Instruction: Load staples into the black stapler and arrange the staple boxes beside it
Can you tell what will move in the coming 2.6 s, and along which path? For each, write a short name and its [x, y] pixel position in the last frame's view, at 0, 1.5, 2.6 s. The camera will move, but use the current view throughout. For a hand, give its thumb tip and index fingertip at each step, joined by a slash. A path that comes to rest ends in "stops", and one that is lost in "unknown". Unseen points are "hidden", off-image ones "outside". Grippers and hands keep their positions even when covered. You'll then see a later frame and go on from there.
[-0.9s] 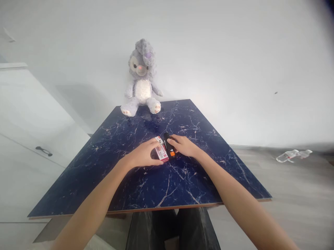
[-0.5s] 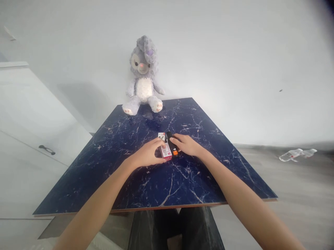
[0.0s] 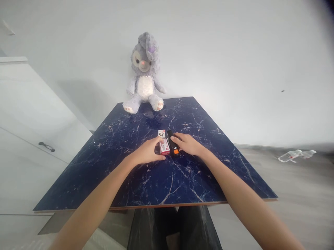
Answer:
red and white staple box: [164, 147] [166, 151] [173, 142]
black stapler with orange tip: [173, 142] [172, 143] [178, 137]
left hand: [166, 158]/[165, 145] [164, 145]/[164, 133] [174, 153]/[172, 130]
right hand: [172, 137]/[175, 143] [171, 139]/[172, 142] [177, 133]/[177, 136]

